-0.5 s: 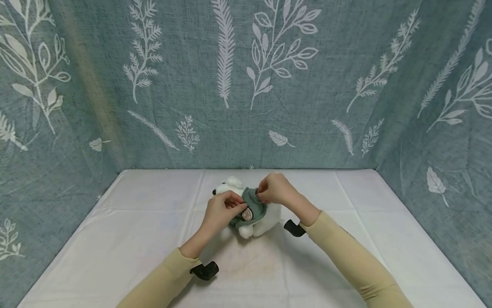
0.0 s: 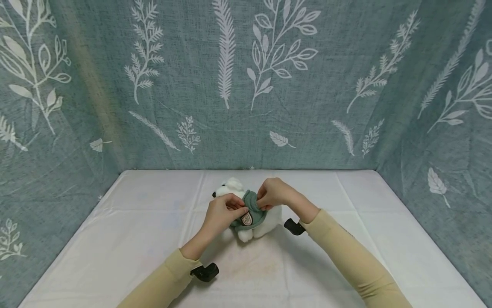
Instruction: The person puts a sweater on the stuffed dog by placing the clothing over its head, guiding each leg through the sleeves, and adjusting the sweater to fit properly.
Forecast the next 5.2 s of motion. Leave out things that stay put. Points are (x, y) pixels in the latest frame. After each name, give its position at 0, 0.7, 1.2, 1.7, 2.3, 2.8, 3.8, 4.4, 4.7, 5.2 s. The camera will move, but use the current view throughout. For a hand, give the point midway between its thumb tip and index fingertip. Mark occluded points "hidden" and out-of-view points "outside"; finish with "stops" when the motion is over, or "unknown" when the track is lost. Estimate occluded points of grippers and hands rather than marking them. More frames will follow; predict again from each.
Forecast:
left hand: (237, 206) (238, 206) (241, 210) (242, 214) (237, 223) (229, 223) (224, 212) (240, 203) (241, 204) (233, 204)

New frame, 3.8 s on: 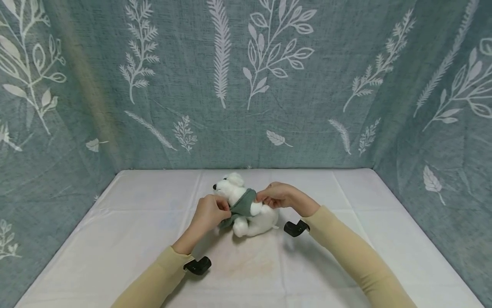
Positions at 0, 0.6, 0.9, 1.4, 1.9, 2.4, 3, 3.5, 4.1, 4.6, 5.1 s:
small green sweater: (242, 206) (248, 202) (249, 204) (243, 202) (242, 203) (239, 203) (237, 205) (236, 206) (240, 200) (241, 197) (248, 198)
left hand: (221, 212) (237, 203) (238, 204) (230, 203) (233, 191) (222, 187) (223, 194) (218, 215) (227, 207) (223, 195) (225, 193)
right hand: (250, 199) (242, 199) (247, 199) (243, 197) (244, 197) (245, 197) (246, 195) (236, 188) (241, 192) (248, 199) (257, 204)

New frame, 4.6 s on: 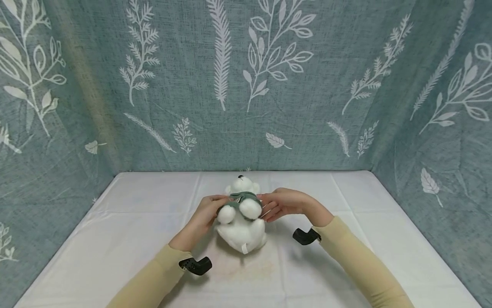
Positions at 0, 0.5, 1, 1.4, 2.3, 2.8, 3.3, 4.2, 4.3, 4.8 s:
white stuffed dog: (242, 216) (250, 217) (248, 217) (245, 217) (252, 218) stops
small green sweater: (241, 198) (248, 200) (248, 201) (248, 202) (250, 204) (248, 204) (247, 205) (248, 205) stops
left hand: (222, 197) (224, 195) (223, 201) (226, 196) (229, 202) (233, 203) (228, 204) (230, 201) (230, 200) (232, 197)
right hand: (248, 201) (256, 206) (253, 207) (252, 213) (255, 202) (250, 199) (251, 191) (250, 204) (252, 202) (258, 200)

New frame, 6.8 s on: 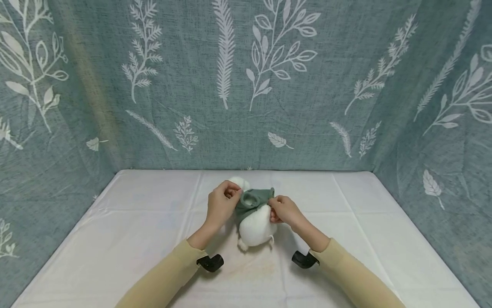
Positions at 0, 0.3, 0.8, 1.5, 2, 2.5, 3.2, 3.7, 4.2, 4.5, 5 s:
left hand: (233, 190) (238, 202) (241, 201) (244, 201) (246, 201) (247, 202) (243, 200) (247, 200) (244, 201) stops
right hand: (258, 202) (256, 195) (248, 196) (251, 199) (251, 199) (256, 204) (261, 211) (254, 203) (258, 211) (259, 215) (255, 209)

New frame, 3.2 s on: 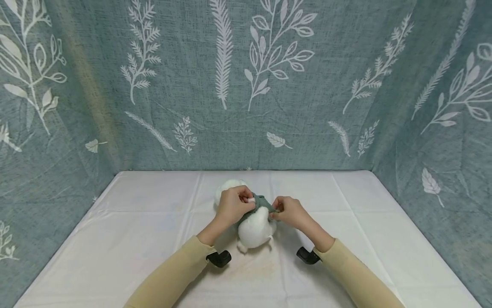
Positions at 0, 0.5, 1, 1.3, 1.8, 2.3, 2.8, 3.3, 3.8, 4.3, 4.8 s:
small green sweater: (260, 204) (261, 202) (259, 203) (258, 204) (258, 204) (258, 204) (256, 205) (252, 209) (249, 210) (249, 209) (256, 214)
left hand: (243, 200) (246, 200) (244, 201) (241, 199) (242, 200) (245, 201) (241, 197) (238, 196) (241, 191) (232, 201) (229, 202)
right hand: (261, 211) (254, 203) (258, 211) (259, 215) (254, 209) (253, 207) (255, 214) (254, 217) (264, 195) (257, 203) (251, 208)

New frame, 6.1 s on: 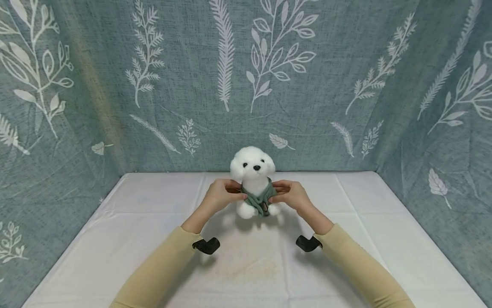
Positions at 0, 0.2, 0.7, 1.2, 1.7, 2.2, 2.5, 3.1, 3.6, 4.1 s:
white stuffed dog: (255, 184) (257, 184) (259, 197) (257, 199) (257, 198) (259, 199) (254, 202) (247, 199) stops
small green sweater: (259, 201) (260, 201) (261, 212) (260, 214) (260, 215) (263, 215) (261, 216) (251, 208) (250, 209) (255, 210)
left hand: (236, 191) (238, 192) (237, 200) (234, 203) (236, 172) (248, 180) (239, 180) (225, 169) (238, 170) (236, 173)
right hand: (260, 191) (261, 193) (265, 203) (264, 205) (257, 180) (254, 180) (257, 188) (254, 211) (254, 194) (265, 202)

